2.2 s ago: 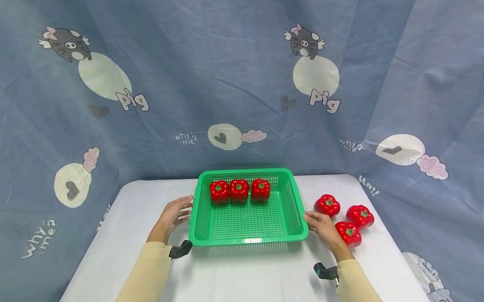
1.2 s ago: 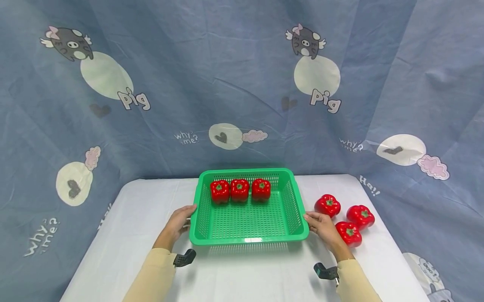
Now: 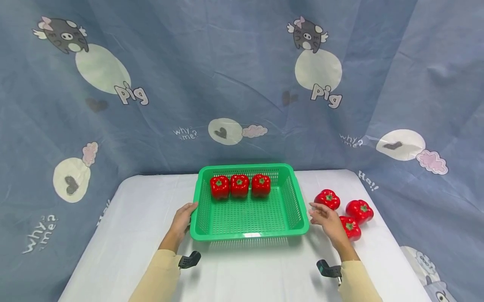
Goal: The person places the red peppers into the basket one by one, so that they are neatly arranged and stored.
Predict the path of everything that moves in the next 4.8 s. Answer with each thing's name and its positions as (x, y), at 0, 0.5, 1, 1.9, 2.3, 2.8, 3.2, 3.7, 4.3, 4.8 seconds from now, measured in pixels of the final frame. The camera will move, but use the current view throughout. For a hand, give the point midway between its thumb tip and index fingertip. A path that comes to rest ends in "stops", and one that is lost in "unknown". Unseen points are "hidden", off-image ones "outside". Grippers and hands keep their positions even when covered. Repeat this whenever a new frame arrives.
red bell pepper: (350, 228) (350, 228) (346, 228) (345, 228) (345, 227) (341, 215) (332, 203) (314, 193) (291, 191) (281, 192)
right hand: (302, 206) (329, 208) (339, 220) (337, 226) (338, 224) (336, 212) (327, 199) (310, 190) (287, 187) (275, 188)

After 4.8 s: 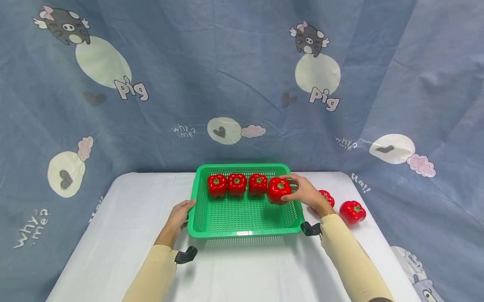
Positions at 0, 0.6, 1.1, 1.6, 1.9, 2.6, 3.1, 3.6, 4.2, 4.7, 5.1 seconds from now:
red bell pepper: (279, 190) (266, 193) (255, 193) (242, 197) (235, 199) (223, 204) (219, 207) (218, 209) stops
right hand: (273, 187) (260, 190) (249, 191) (236, 194) (228, 196) (216, 202) (213, 204) (211, 207) (209, 209) (219, 204) (234, 199)

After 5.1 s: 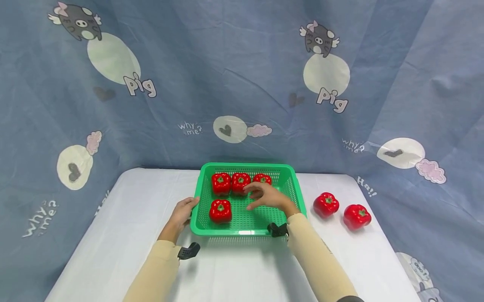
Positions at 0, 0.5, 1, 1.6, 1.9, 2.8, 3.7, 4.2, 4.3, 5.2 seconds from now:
red bell pepper: (326, 204) (326, 204) (326, 204) (326, 204) (326, 203) (320, 204) (323, 196) (322, 188) (320, 187) (299, 184)
right hand: (238, 198) (266, 192) (294, 187) (316, 190) (316, 194) (308, 199) (313, 192) (313, 185) (311, 184) (291, 181)

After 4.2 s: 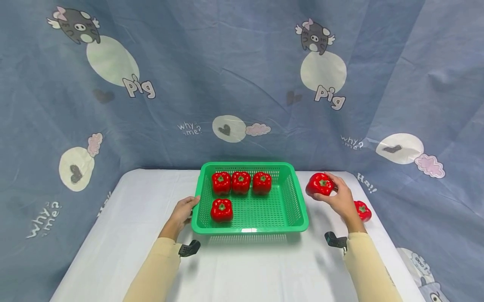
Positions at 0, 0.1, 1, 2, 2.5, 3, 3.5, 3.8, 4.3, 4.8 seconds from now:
red bell pepper: (320, 185) (318, 184) (297, 181) (277, 192) (267, 194) (254, 198) (247, 203) (246, 205) stops
right hand: (312, 183) (310, 182) (290, 179) (270, 189) (260, 191) (249, 196) (241, 201) (240, 203) (240, 205) (246, 200)

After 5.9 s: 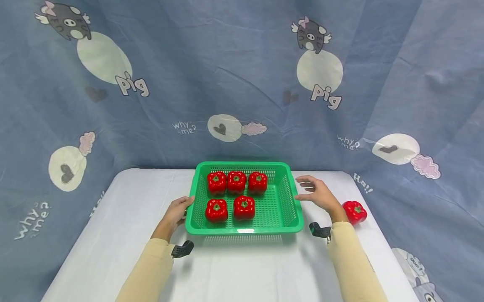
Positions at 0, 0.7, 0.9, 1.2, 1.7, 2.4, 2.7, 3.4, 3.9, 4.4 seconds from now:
red bell pepper: (354, 212) (354, 212) (354, 212) (354, 212) (350, 212) (348, 212) (344, 212) (328, 200) (313, 193) (294, 191)
right hand: (288, 187) (320, 190) (328, 192) (335, 197) (341, 204) (340, 207) (337, 206) (323, 194) (311, 187) (294, 184)

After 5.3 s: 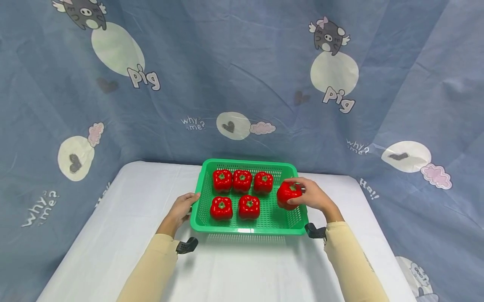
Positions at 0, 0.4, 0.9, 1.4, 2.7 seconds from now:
red bell pepper: (290, 195) (286, 197) (283, 199) (279, 202) (276, 207)
right hand: (279, 191) (275, 193) (272, 196) (269, 201) (267, 204)

